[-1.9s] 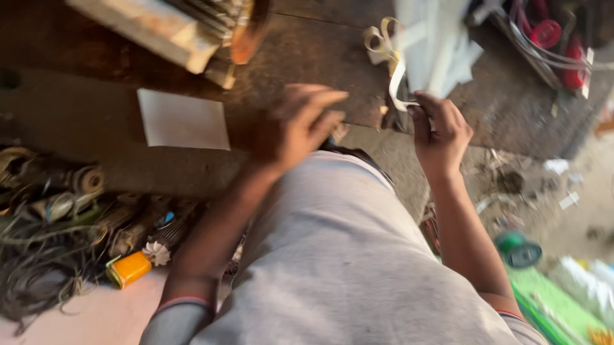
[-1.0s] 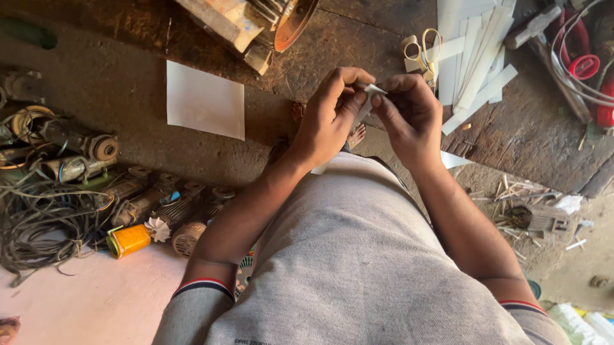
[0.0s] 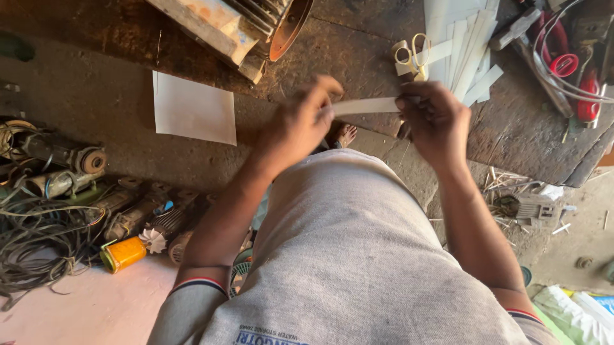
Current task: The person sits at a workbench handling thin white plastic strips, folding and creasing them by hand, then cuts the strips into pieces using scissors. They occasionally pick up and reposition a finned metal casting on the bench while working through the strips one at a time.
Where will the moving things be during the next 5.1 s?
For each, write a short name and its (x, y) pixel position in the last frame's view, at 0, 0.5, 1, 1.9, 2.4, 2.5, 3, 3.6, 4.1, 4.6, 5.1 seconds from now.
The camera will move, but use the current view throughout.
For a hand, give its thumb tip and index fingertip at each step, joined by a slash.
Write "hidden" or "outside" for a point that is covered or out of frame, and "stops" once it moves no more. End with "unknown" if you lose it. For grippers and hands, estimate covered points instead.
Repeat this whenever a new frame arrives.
white plastic strip: (365, 105) (363, 92) (336, 104) (338, 75) (338, 65) (339, 65) (337, 54) (364, 95) (342, 62) stops
brass-handled scissors: (419, 71) (419, 71) (419, 71) (411, 75) (393, 107) (390, 112) (391, 111) (409, 117) (399, 105) (401, 111) (409, 74)
left hand: (339, 107)/(338, 90) (356, 96)/(358, 82) (340, 92)/(341, 84) (371, 64)/(375, 64) (352, 105)/(368, 89) (354, 105)/(367, 91) (367, 96)/(371, 97) (371, 77)/(367, 74) (365, 100)/(369, 91) (358, 104)/(364, 95) (366, 62)/(374, 52)
right hand: (396, 97)/(399, 90) (367, 94)/(372, 89) (350, 101)/(352, 98) (395, 77)/(413, 62) (380, 100)/(391, 89) (383, 105)/(388, 92) (382, 88)/(375, 103) (383, 90)/(389, 84) (386, 91)/(399, 86) (390, 102)/(395, 89) (395, 79)/(411, 61)

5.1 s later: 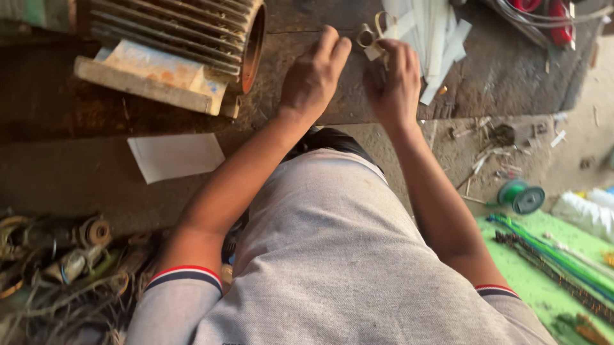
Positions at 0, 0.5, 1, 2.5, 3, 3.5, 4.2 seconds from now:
white plastic strip: (313, 70) (316, 79) (304, 95) (245, 63) (247, 67) hidden hidden
left hand: (336, 58)/(342, 46) (276, 83)/(274, 74) (234, 131)/(230, 124) (101, 93)/(93, 84) (92, 68)/(97, 60) (107, 67)/(113, 71) (115, 65)/(121, 73)
right hand: (371, 66)/(382, 44) (291, 94)/(286, 72) (244, 62)/(244, 54) (255, 78)/(257, 65) (253, 74)/(252, 64) (242, 74)/(240, 58) (248, 92)/(236, 68)

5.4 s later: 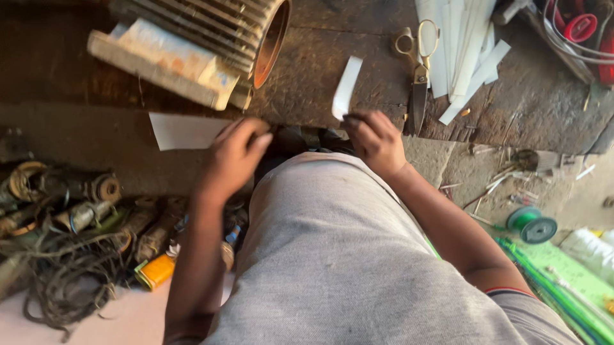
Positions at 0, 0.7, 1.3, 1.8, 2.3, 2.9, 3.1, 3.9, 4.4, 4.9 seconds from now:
white plastic strip: (346, 86) (341, 140) (316, 168) (300, 175) (320, 151) (331, 151) (334, 143) (375, 116) (329, 64) (332, 64)
brass-handled scissors: (420, 72) (420, 72) (420, 72) (420, 72) (420, 72) (420, 72) (420, 72) (420, 72) (418, 83) (399, 106)
left hand: (264, 139)/(258, 129) (334, 122)/(339, 117) (339, 137)/(335, 127) (328, 145)/(320, 124) (321, 145)/(325, 122) (343, 130)/(341, 127) (346, 121)/(347, 116) (376, 107)/(374, 102) (364, 94)/(368, 84) (357, 106)/(365, 90)
right hand: (347, 130)/(345, 123) (344, 140)/(348, 133) (353, 138)/(356, 132) (336, 143)/(337, 133) (350, 137)/(363, 128) (349, 141)/(353, 139) (354, 127)/(360, 126) (380, 115)/(384, 109) (409, 78)/(420, 64) (384, 97)/(390, 87)

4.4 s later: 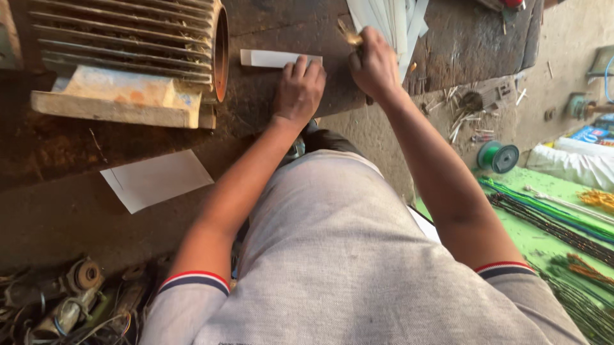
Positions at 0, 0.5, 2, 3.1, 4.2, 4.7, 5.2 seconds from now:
white plastic strip: (279, 59) (282, 60) (336, 67) (279, 60) (326, 46) (275, 68) (206, 70)
brass-handled scissors: (363, 54) (355, 79) (371, 56) (351, 75) (361, 42) stops
left hand: (320, 78)/(320, 68) (317, 92)/(319, 75) (351, 116)/(343, 113) (320, 98)/(318, 73) (311, 42)/(311, 34) (257, 64)/(254, 59) (159, 45)/(149, 37)
right hand: (353, 52)/(359, 36) (339, 75)/(340, 65) (343, 57)/(343, 38) (330, 71)/(339, 63) (328, 56)/(336, 27) (268, 78)/(267, 50) (215, 71)/(214, 63)

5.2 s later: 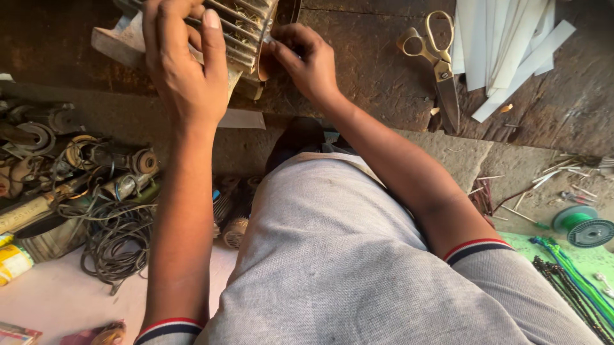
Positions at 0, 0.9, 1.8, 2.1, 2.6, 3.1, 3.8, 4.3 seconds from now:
white plastic strip: (268, 39) hidden (277, 49) (278, 49) hidden hidden hidden hidden
finned metal motor housing: (197, 24) (197, 24) (197, 24) (197, 24) (197, 24) (191, 32) outside (307, 16)
left hand: (204, 18)/(197, 8) (208, 18)/(206, 10) (208, 18)/(207, 9) (209, 18)/(206, 12) (206, 10)/(202, 5) (89, 50)/(69, 27) (146, 35)/(166, 32) (192, 32)/(209, 43)
right hand: (276, 43)/(278, 33) (264, 45)/(276, 34) (284, 61)/(290, 50) (280, 58)/(285, 50) (273, 53)/(280, 43) (283, 47)/(284, 38) (386, 22)/(388, 16) (385, 25)/(384, 19)

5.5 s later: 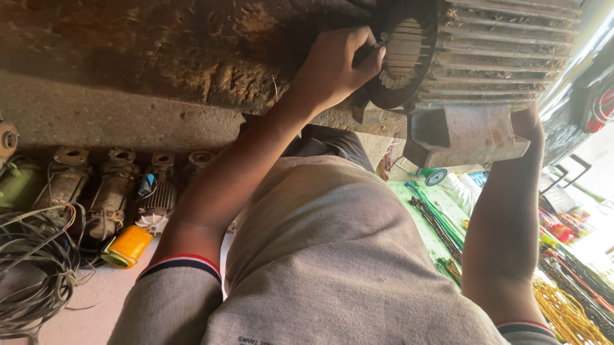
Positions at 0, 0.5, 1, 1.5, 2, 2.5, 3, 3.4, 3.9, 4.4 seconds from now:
finned metal motor housing: (475, 65) (473, 64) (475, 63) (476, 63) (475, 65) (473, 65) (474, 64) (474, 66) (474, 70) (471, 88)
left hand: (384, 55)/(371, 49) (383, 47)/(365, 49) (373, 62)/(371, 53) (368, 82)/(379, 61) (383, 62)/(370, 58) (382, 63)/(371, 59) (380, 63)/(374, 56) (371, 72)/(375, 60) (356, 73)/(375, 56) (372, 84)/(377, 62)
right hand: (507, 70)/(492, 61) (505, 72)/(492, 60) (515, 62)/(496, 53) (520, 65)/(499, 54) (525, 65)/(501, 52) (525, 63)/(500, 53) (521, 64)/(501, 54) (516, 65)/(500, 55) (510, 63)/(497, 52) (474, 66)/(466, 57)

